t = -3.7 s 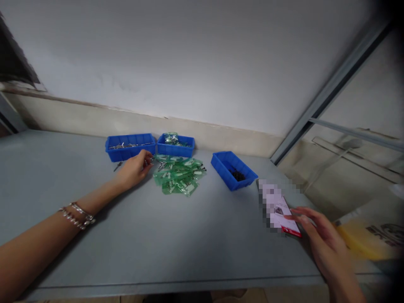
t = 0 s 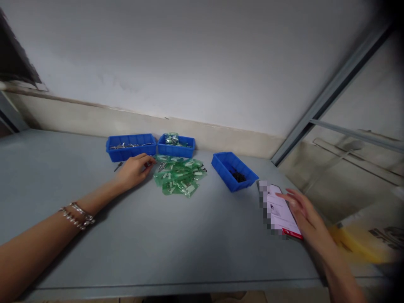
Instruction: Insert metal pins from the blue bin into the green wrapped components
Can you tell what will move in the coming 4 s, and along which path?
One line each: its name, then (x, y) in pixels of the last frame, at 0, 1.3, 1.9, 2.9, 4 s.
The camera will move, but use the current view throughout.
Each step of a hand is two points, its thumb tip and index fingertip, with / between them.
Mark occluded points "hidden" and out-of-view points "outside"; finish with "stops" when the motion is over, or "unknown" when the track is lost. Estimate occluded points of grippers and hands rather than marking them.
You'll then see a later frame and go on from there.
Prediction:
thin silver metal pin: (150, 163) (173, 181) (176, 179) (177, 179) (180, 182)
left hand: (152, 165)/(155, 165) (176, 182)/(177, 184) (175, 174)/(170, 188) (175, 175)/(170, 185) (177, 180)/(171, 190)
right hand: (287, 201)/(283, 192) (180, 182)/(182, 192) (182, 181)/(184, 192) (183, 179)/(185, 191) (187, 177)/(186, 187)

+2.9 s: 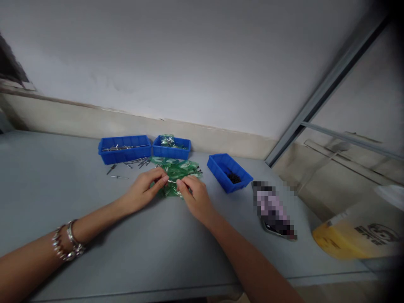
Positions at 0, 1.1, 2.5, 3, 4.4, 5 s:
right hand: (178, 181)/(180, 193) (182, 179)/(182, 189) (178, 181)/(180, 193) (174, 187)/(177, 197) stops

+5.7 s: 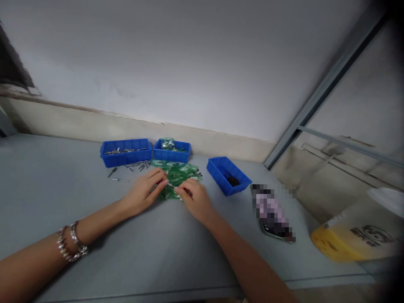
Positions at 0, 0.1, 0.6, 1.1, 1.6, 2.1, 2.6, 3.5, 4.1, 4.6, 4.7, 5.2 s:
thin silver metal pin: (172, 186) (171, 188) (174, 185) (173, 186) (171, 189) (172, 186) (172, 187) (172, 187) (134, 149) (117, 150) (118, 150) (132, 151)
left hand: (167, 182)/(166, 188) (168, 182)/(166, 187) (168, 183)/(167, 189) (168, 183)/(166, 188) (168, 182)/(166, 187) (169, 183)/(167, 190) (169, 184)/(167, 191) (170, 185)/(168, 193) (130, 149)/(130, 150) (113, 150)/(109, 149) (113, 149)/(109, 148) (126, 155)/(125, 151)
right hand: (175, 188)/(178, 198) (172, 193)/(176, 201) (179, 183)/(179, 194) (177, 185)/(179, 196) (172, 192)/(178, 203) (176, 187)/(180, 197) (176, 187)/(180, 198) (176, 188)/(182, 198) (272, 174)/(268, 177) unknown

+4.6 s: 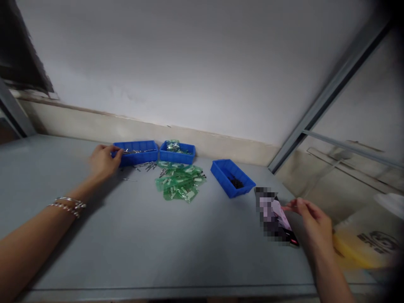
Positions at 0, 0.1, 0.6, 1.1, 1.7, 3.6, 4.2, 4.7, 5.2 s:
thin silver metal pin: (126, 151) (127, 151) (140, 153) hidden hidden hidden hidden (154, 164) (154, 164)
left hand: (122, 150)/(119, 150) (122, 150)/(118, 149) (134, 155)/(133, 152) (155, 174)/(154, 172) (153, 172)/(154, 171) (151, 172)/(154, 171) (153, 173)/(154, 172) (154, 172)/(155, 170) (154, 172)/(156, 167)

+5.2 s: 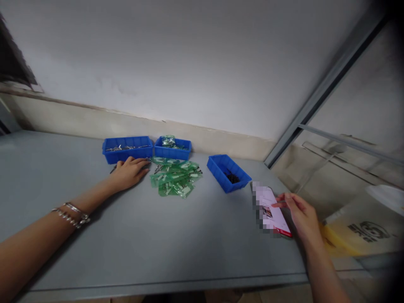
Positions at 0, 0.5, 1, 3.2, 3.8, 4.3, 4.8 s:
left hand: (148, 169)/(151, 164) (148, 169)/(152, 165) (147, 168)/(149, 168) (142, 165)/(140, 165) (142, 164)/(142, 164) stops

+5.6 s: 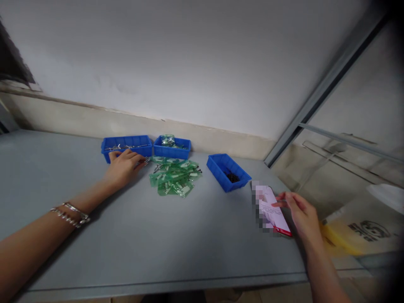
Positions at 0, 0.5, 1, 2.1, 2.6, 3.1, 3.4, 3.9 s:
thin silver metal pin: (148, 158) (149, 159) (150, 159) (151, 159) (176, 184) (179, 189) (179, 187) (179, 185)
left hand: (145, 161)/(143, 163) (146, 162)/(144, 162) (145, 161)/(146, 160) (148, 162)/(148, 161) (175, 185)/(176, 186) (178, 188)/(177, 191) (177, 182)/(172, 194) (176, 182)/(171, 192)

